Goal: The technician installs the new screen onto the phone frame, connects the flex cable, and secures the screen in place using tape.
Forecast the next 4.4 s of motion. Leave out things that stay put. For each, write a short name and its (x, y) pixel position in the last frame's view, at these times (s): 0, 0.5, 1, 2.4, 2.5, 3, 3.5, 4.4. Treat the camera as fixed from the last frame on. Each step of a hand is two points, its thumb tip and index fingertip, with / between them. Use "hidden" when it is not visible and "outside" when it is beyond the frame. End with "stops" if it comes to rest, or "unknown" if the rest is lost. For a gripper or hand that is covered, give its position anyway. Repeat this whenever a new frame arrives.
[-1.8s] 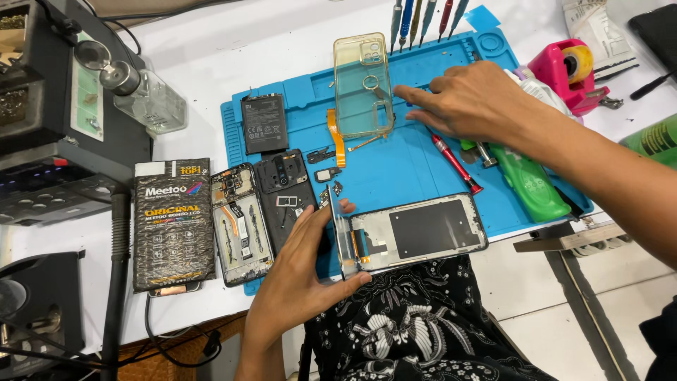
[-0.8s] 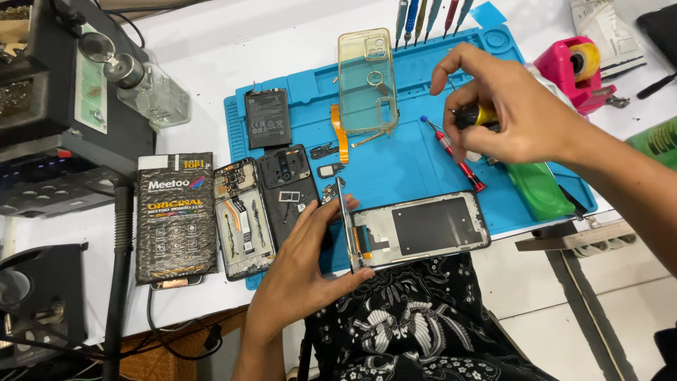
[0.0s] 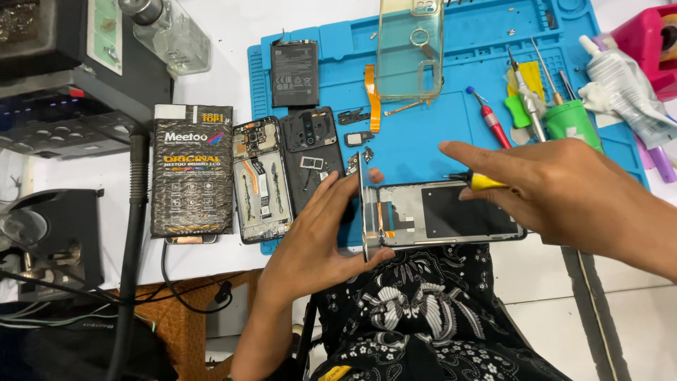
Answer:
yellow glue tube: (487, 182) (438, 186) (403, 188) (402, 193) (401, 192) (413, 192) (430, 190) (462, 188)
right hand: (477, 206)/(448, 150) (443, 199)/(453, 185) (410, 193)/(402, 180) (409, 198)/(416, 203) (410, 197)/(422, 207) (424, 197)/(428, 200) (443, 195)/(448, 200) (474, 193)/(478, 198)

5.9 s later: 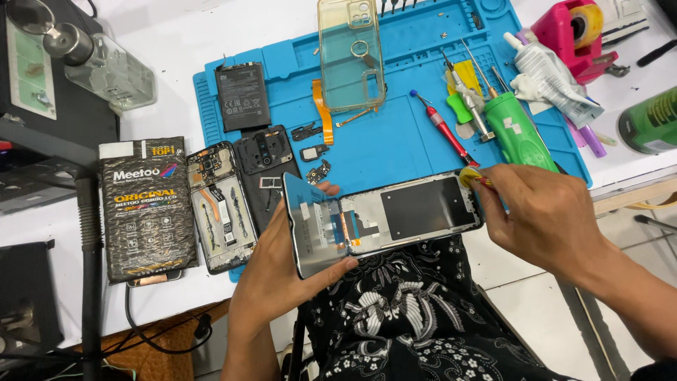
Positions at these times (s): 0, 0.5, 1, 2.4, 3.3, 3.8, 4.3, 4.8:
replacement phone screen: (314, 224) (315, 225) (315, 228) (315, 229) (329, 218) stops
yellow glue tube: (472, 179) (482, 179) (482, 186) (488, 206) (375, 232) (370, 233) (370, 235) (377, 235)
left hand: (354, 259)/(336, 195) (353, 259)/(337, 197) (354, 260)/(338, 198) (354, 258)/(341, 203) (357, 277)/(325, 188) stops
right hand: (478, 179)/(497, 192) (492, 178)/(511, 196) (491, 190)/(510, 215) (490, 205)/(517, 233) (377, 237)/(387, 237) (374, 238)/(382, 237) (374, 239)/(387, 238) (380, 240)/(399, 236)

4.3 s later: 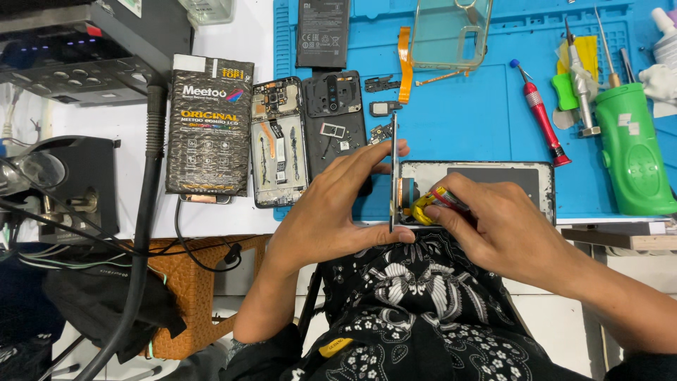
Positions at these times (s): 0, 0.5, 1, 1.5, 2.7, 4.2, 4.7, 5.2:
replacement phone screen: (395, 173) (393, 172) (393, 175) (389, 176) (382, 179) stops
yellow glue tube: (428, 204) (437, 206) (451, 207) (472, 205) (527, 205) (583, 207) (575, 206) (571, 206)
left hand: (411, 243)/(400, 143) (413, 240)/(401, 144) (412, 239)/(400, 145) (412, 234)/(403, 146) (414, 225)/(415, 165) (412, 226)/(407, 161) (417, 227)/(415, 164) (416, 227)/(415, 155)
right hand: (432, 210)/(447, 213) (438, 212)/(460, 213) (453, 215)/(470, 215) (476, 213)/(492, 215) (524, 213)/(541, 212) (580, 216)/(589, 220) (584, 213)/(577, 222) (577, 213)/(576, 220)

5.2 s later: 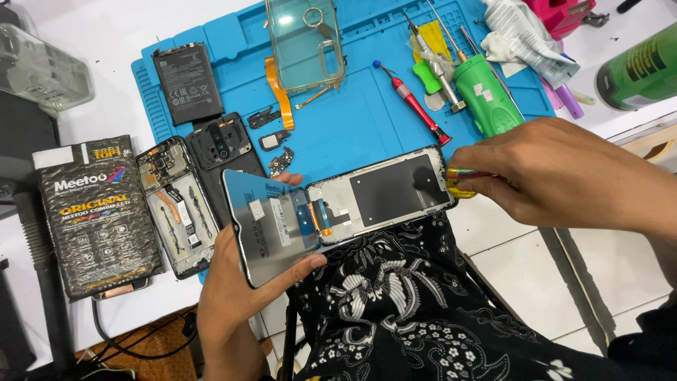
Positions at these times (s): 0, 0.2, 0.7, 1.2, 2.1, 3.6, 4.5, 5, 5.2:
replacement phone screen: (270, 225) (269, 226) (269, 226) (285, 216) (418, 180) (410, 205) (426, 231) stops
yellow glue tube: (460, 182) (458, 182) (455, 180) (512, 126) (508, 134) (395, 143) (310, 228) stops
left hand: (321, 256)/(298, 186) (321, 252)/(302, 193) (319, 254)/(299, 189) (323, 259)/(292, 177) (401, 232)/(364, 155) (408, 310)/(414, 215) (412, 314)/(429, 223) stops
right hand: (466, 187)/(469, 193) (464, 184)/(466, 187) (463, 184)/(457, 180) (510, 132)/(498, 136) (520, 131)/(474, 123) (393, 153)/(383, 135) (315, 223)/(314, 230) stops

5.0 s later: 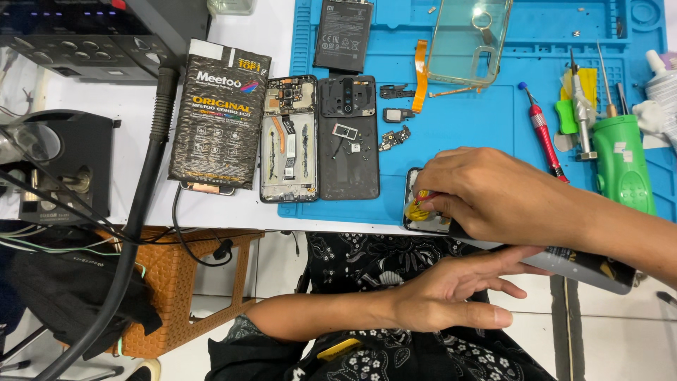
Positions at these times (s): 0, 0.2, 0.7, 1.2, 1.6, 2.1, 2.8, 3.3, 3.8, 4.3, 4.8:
replacement phone screen: (545, 252) (545, 252) (545, 252) (543, 249) (542, 245) (539, 240) (539, 236) (540, 235) (540, 237) (541, 233) (554, 233)
yellow glue tube: (421, 204) (421, 203) (420, 200) (421, 194) (423, 189) (424, 179) (428, 163) (431, 154) (433, 153) (468, 144) (548, 100)
right hand: (429, 204)/(425, 207) (428, 202)/(424, 208) (426, 198)/(435, 207) (425, 196)/(433, 198) (426, 192)/(434, 193) (426, 182)/(431, 184) (429, 163)/(430, 163) (437, 153)/(437, 150) (444, 154)/(445, 154) (477, 150)/(498, 158) (546, 100)/(525, 69)

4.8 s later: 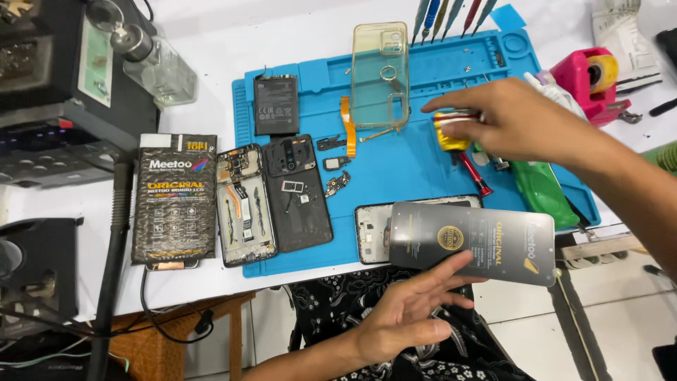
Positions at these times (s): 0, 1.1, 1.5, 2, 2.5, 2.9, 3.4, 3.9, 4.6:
replacement phone screen: (472, 243) (467, 230) (475, 226) (432, 211) (390, 211) (376, 207) stops
yellow glue tube: (453, 129) (402, 158) stops
blue-headed glue stopper pin: (435, 120) (435, 120) (435, 120) (435, 120) (447, 134) (458, 149) stops
left hand: (446, 325)/(467, 257) (440, 334)/(464, 251) (464, 275)/(451, 195) (441, 264)/(403, 166) (414, 268)/(366, 169) (401, 263)/(358, 166) stops
right hand: (443, 132)/(423, 110) (506, 272)/(475, 209) (495, 264)/(471, 204) (501, 94)/(489, 87) (445, 96)/(457, 110) (463, 153)/(461, 149) stops

